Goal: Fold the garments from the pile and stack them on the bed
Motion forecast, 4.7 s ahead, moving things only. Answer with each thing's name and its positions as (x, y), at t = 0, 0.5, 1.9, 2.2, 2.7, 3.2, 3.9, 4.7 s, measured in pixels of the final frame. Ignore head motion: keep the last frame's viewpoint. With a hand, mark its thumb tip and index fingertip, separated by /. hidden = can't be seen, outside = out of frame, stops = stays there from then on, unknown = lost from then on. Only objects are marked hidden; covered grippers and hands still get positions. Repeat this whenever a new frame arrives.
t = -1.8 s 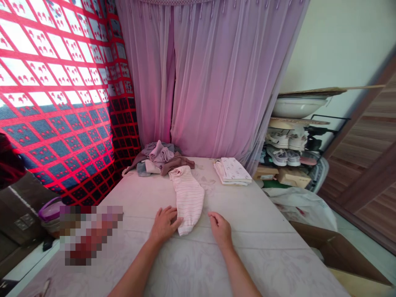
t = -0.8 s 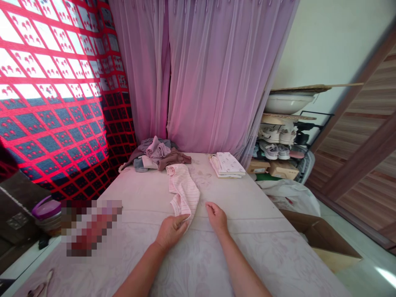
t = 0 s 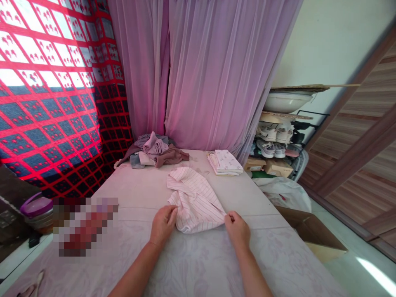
pink and white striped pants: (194, 201) (195, 203) (171, 208) (173, 207) (178, 209) (182, 209) (182, 213) (180, 198)
left hand: (176, 211)/(178, 209) (179, 200)/(180, 195) (141, 200)/(132, 191) (141, 199)/(132, 191) (145, 201)/(139, 192) (159, 228)/(162, 227) (143, 188)/(142, 184) (147, 173)/(146, 169)
right hand: (228, 216)/(225, 217) (218, 199)/(215, 200) (216, 207)/(219, 194) (217, 197)/(215, 196) (247, 203)/(251, 203) unknown

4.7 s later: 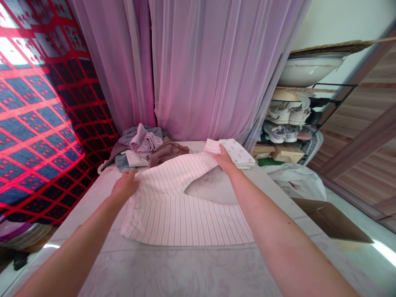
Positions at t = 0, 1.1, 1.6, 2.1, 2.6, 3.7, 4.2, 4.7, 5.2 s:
pink and white striped pants: (183, 206) (191, 222) (195, 220) (194, 225) (194, 225) (187, 225) (188, 222) (187, 221) (190, 218)
left hand: (138, 179)/(136, 173) (117, 234)/(117, 222) (151, 230)/(153, 217) (161, 239)/(164, 218) (164, 241)/(165, 220) (133, 210)/(134, 213) (130, 215)/(130, 214) (127, 216)/(125, 208) (151, 212)/(148, 199)
right hand: (215, 153)/(218, 144) (287, 219)/(290, 210) (293, 219)/(298, 209) (216, 229)/(211, 211) (260, 227)/(259, 213) (260, 227)/(259, 215) (260, 227)/(258, 215) (260, 227)/(259, 215) (227, 190)/(224, 183)

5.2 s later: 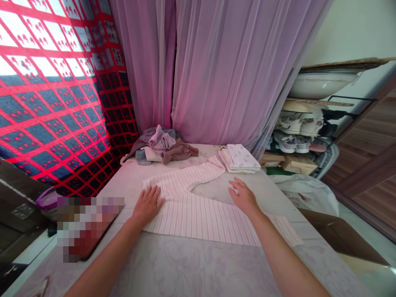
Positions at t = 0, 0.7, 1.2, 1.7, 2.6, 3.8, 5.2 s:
pink and white striped pants: (195, 210) (192, 210) (199, 212) (201, 211) (205, 216) (196, 207) (204, 200)
left hand: (163, 198)/(160, 189) (163, 200)/(159, 189) (158, 193)/(157, 187) (149, 183)/(150, 179) (150, 203)/(152, 200) (144, 195)/(140, 191) (156, 199)/(157, 193)
right hand: (231, 187)/(229, 183) (218, 161)/(220, 157) (256, 191)/(261, 190) (263, 181)/(264, 179) (279, 216)/(281, 213) (187, 182)/(189, 187) (203, 181)/(203, 181)

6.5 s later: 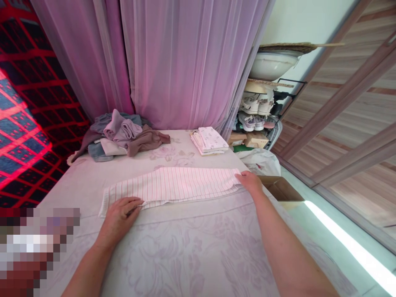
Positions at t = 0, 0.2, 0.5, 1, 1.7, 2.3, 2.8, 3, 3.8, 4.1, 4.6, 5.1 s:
pink and white striped pants: (179, 184) (179, 185) (179, 186) (180, 186) (179, 187) (183, 192) (184, 192) (180, 193) (181, 192) stops
left hand: (141, 207)/(144, 204) (140, 206)/(143, 205) (139, 207)/(142, 207) (143, 210)/(144, 198) (113, 201)/(106, 203) (112, 192)/(108, 191) (111, 195)/(116, 187) (111, 193)/(115, 185) (103, 187)/(107, 186) (110, 192)/(108, 184) (109, 195)/(111, 182) (141, 197)/(139, 186)
right hand: (236, 175)/(238, 177) (237, 175)/(239, 178) (238, 177)/(240, 180) (237, 172)/(241, 175) (234, 174)/(238, 180) (242, 181)/(247, 178) (127, 216)/(125, 195) (116, 211)/(114, 196) (116, 212)/(109, 208) (110, 212)/(105, 210) (111, 212)/(110, 200) (146, 191)/(146, 182)

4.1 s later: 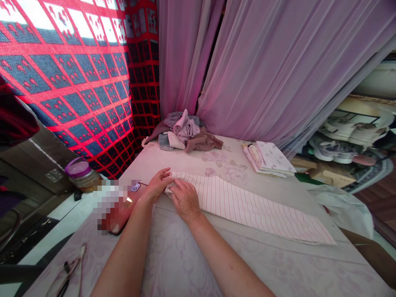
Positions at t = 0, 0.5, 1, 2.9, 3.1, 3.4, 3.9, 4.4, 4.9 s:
left hand: (175, 178)/(171, 169) (170, 179)/(172, 169) (193, 191)/(192, 180) (179, 199)/(177, 200) (189, 190)/(190, 191) (195, 190)/(194, 180) (196, 192)/(192, 179) (194, 191)/(191, 177) (229, 216)/(227, 213)
right hand: (172, 194)/(167, 190) (173, 195)/(172, 184) (198, 187)/(198, 178) (203, 208)/(201, 209) (202, 208)/(200, 210) (208, 193)/(203, 190) (202, 190)/(203, 179) (267, 210)/(262, 202) (322, 232)/(319, 235)

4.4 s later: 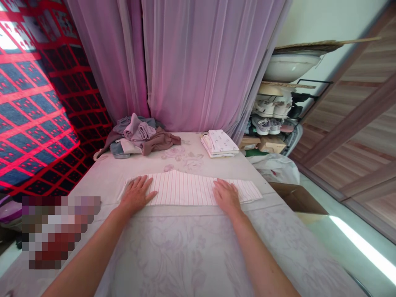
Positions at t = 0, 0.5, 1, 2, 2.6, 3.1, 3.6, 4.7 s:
left hand: (154, 191)/(151, 179) (185, 204)/(184, 202) (185, 202)/(184, 204) (187, 186)/(181, 175) stops
right hand: (217, 188)/(215, 183) (257, 192)/(257, 195) (261, 193)/(260, 193) (231, 192)/(231, 183) (233, 191)/(232, 185) (251, 185)/(250, 183) (251, 182)/(251, 182) (251, 188)/(254, 184)

